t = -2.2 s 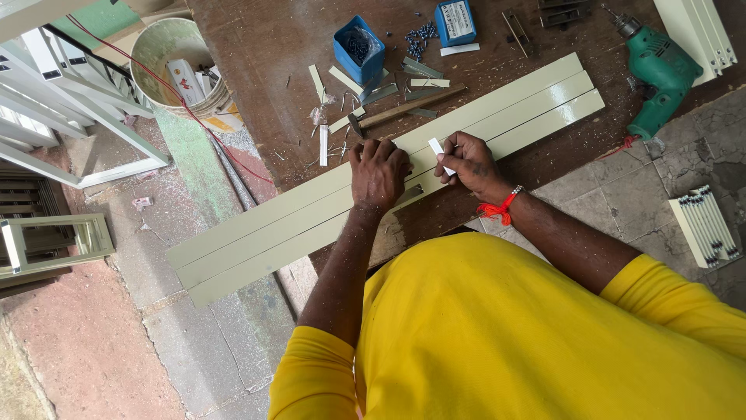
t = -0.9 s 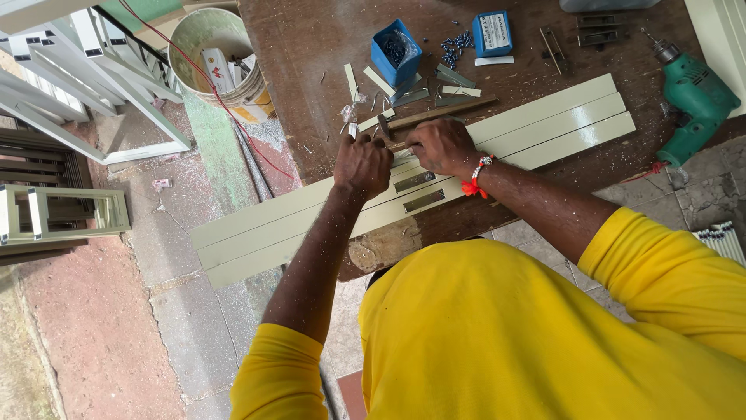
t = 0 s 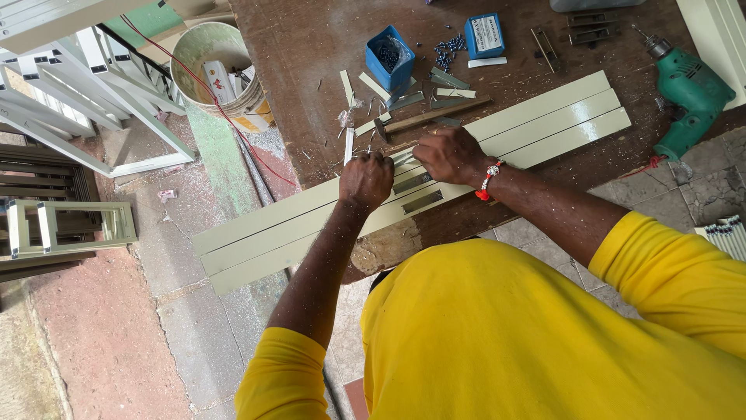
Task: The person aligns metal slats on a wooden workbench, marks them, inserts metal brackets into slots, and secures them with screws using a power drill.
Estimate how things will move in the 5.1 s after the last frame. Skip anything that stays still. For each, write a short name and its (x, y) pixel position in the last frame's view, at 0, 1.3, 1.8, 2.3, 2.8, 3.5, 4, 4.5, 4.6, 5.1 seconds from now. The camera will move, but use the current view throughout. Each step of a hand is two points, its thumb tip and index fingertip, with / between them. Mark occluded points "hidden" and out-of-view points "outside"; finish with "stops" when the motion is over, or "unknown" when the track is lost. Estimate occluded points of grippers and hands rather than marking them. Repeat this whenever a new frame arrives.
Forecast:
small cream metal strip: (410, 150) (442, 145) (423, 155) (448, 142) (450, 139) (452, 138) (453, 140) (451, 139) (452, 139) (444, 145)
cream metal offcut: (399, 154) (363, 135) (362, 127) stops
left hand: (390, 166)/(381, 170) (375, 145)/(368, 158) (378, 169)/(365, 148) (398, 160)/(398, 147) (404, 151)/(405, 144) (405, 148)/(408, 146) (414, 146)/(412, 143) (417, 146)/(417, 141) (417, 148)/(417, 142) (415, 177)/(425, 177)
right hand: (425, 154)/(428, 157) (432, 149)/(437, 145) (429, 157)/(433, 160) (444, 144)/(450, 145) (445, 143)/(451, 141) (447, 142)/(452, 142) (447, 143)/(452, 143) stops

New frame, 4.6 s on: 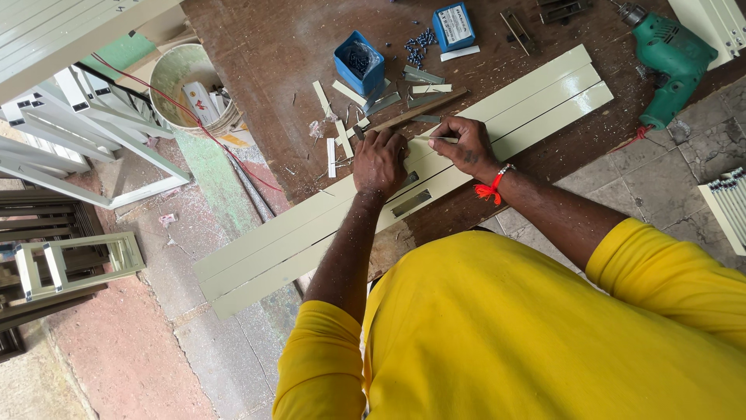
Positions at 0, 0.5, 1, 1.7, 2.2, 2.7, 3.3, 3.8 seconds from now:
small cream metal strip: (436, 139) (429, 146) (431, 145) (389, 165) (394, 163) (398, 161) (398, 159) (395, 191)
left hand: (402, 151)/(401, 145) (402, 181)/(413, 180) (378, 151)/(385, 140) (374, 245)/(346, 183) (383, 241)/(362, 180) (386, 218)/(370, 172) (382, 208)/(370, 172) (378, 236)/(368, 194)
right hand: (431, 142)/(436, 142) (431, 147)/(433, 146) (434, 146)/(434, 146) (393, 167)/(393, 162) (396, 165)/(397, 160) (399, 162)/(399, 158) (399, 161)/(399, 157) (398, 190)/(398, 188)

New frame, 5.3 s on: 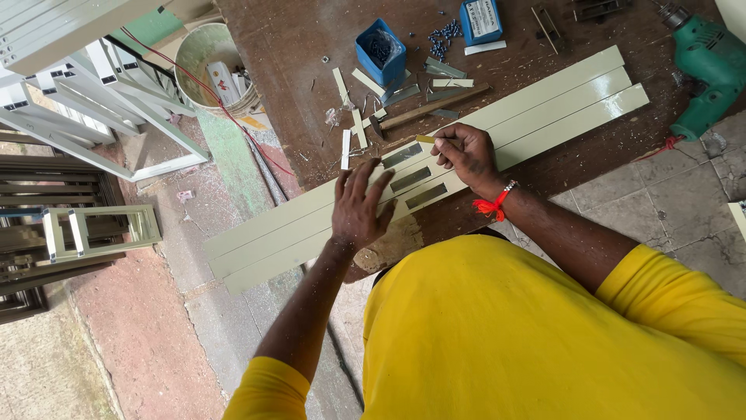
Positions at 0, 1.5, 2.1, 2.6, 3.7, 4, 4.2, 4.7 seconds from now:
long cream slotted metal slat: (402, 154) (402, 154) (402, 154) (402, 154) (428, 139) (430, 139) (429, 140) (422, 145)
small cream metal strip: (429, 140) (407, 151) (444, 120) (522, 106) (527, 115) (529, 116) (527, 118) (573, 101)
left hand: (394, 201)/(389, 168) (392, 228)/(375, 165) (396, 225)/(379, 163) (401, 218)/(389, 160) (422, 137)/(423, 135) (433, 146)/(429, 135) (435, 141)/(428, 140) (431, 155)/(420, 114)
right hand: (438, 141)/(435, 141) (408, 157)/(415, 158) (451, 121)/(454, 123) (523, 118)/(527, 115) (526, 128)/(529, 125) (528, 127)/(531, 124) (527, 129)/(530, 126) (570, 112)/(571, 112)

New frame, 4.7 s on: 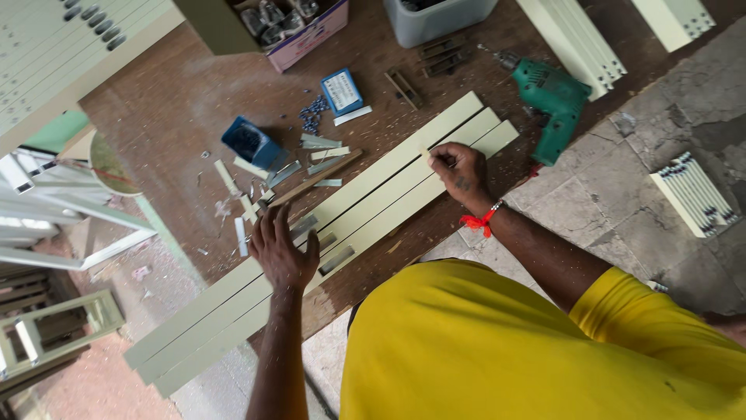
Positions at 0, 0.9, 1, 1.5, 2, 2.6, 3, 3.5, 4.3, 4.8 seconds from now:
long cream slotted metal slat: (301, 228) (304, 223) (303, 224) (302, 232) (292, 242) stops
long cream slotted metal slat: (321, 245) (314, 245) (313, 245) (313, 248) (308, 259) stops
long cream slotted metal slat: (336, 259) (327, 263) (326, 262) (326, 264) (324, 273) stops
small cream metal strip: (427, 154) (477, 112) (474, 111) (461, 106) (369, 149) stops
bronze metal latch bracket: (403, 89) (403, 89) (403, 89) (403, 89) (386, 93) (325, 173) (305, 294) stops
left hand: (312, 234)/(287, 203) (351, 274)/(317, 211) (351, 272)/(318, 210) (352, 268)/(321, 206) (301, 329)/(266, 327) (303, 329)/(281, 323) (311, 289)/(291, 290) (309, 293)/(291, 299) (298, 293)/(294, 299) (298, 295)/(293, 301)
right hand: (432, 160)/(434, 159) (480, 120)/(484, 119) (477, 119)/(481, 119) (468, 113)/(470, 111) (399, 88)/(399, 86) (346, 170)/(347, 167) (321, 277)/(319, 272) (319, 272)/(322, 262) (326, 111)/(313, 95) (313, 119)/(300, 114)

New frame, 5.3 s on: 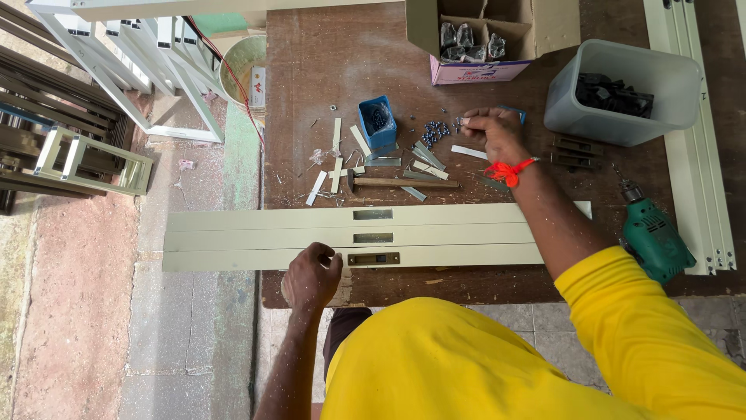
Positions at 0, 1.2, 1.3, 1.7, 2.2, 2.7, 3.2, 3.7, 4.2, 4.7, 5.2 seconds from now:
handful of small screws: (459, 121) (336, 265) (335, 267) (356, 262) (348, 263) (338, 277) (336, 279) (341, 276) (339, 285) (372, 280) (385, 274)
left hand: (340, 257)/(334, 256) (298, 249)/(338, 242) (301, 248)/(341, 242) (329, 239)/(362, 239) (313, 247)/(351, 239) (308, 261)/(339, 254) (310, 262)/(339, 255) (321, 259)/(346, 254) (319, 268)/(343, 261) (360, 259)/(380, 260) (372, 256)/(393, 257)
right hand: (467, 120)/(467, 117) (459, 164)/(457, 158) (455, 168)/(454, 163) (383, 237)/(381, 230) (472, 158)/(471, 156) (452, 132)/(456, 117) (460, 129)/(457, 125) (465, 121)/(463, 118) (457, 132)/(458, 124) (403, 240)/(403, 238) (440, 230)/(441, 228)

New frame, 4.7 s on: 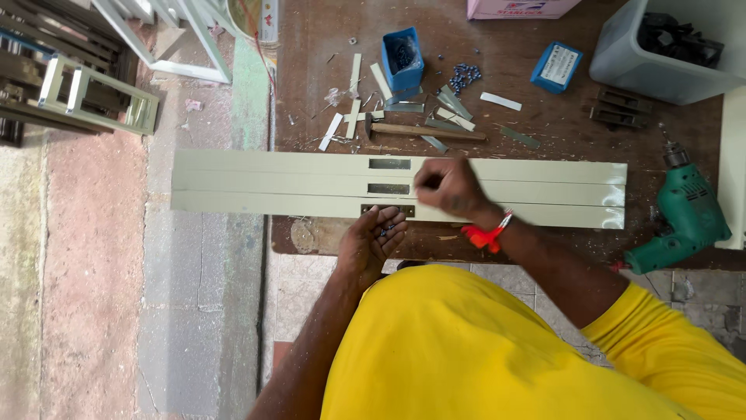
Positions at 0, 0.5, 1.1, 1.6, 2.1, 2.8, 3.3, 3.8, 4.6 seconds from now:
handful of small screws: (382, 232) (396, 227) (363, 245) hidden hidden hidden hidden hidden hidden
plastic-wrapped latch bracket: outside outside outside outside (421, 164) (422, 211) (425, 223) (434, 213) (398, 196)
left hand: (370, 211)/(391, 212) (383, 208)/(405, 210) (354, 231)/(367, 219) (334, 236)/(347, 227) (420, 210)/(382, 162) (418, 228)/(399, 228) (415, 246)/(394, 238) (421, 249)/(404, 237) (400, 204)/(402, 202)
right hand: (417, 191)/(417, 190) (457, 182)/(458, 180) (577, 76)/(583, 65) outside (447, 138)/(441, 142) (432, 213)/(444, 214) (438, 208)/(430, 206) (443, 194)/(437, 192) (422, 189)/(422, 186)

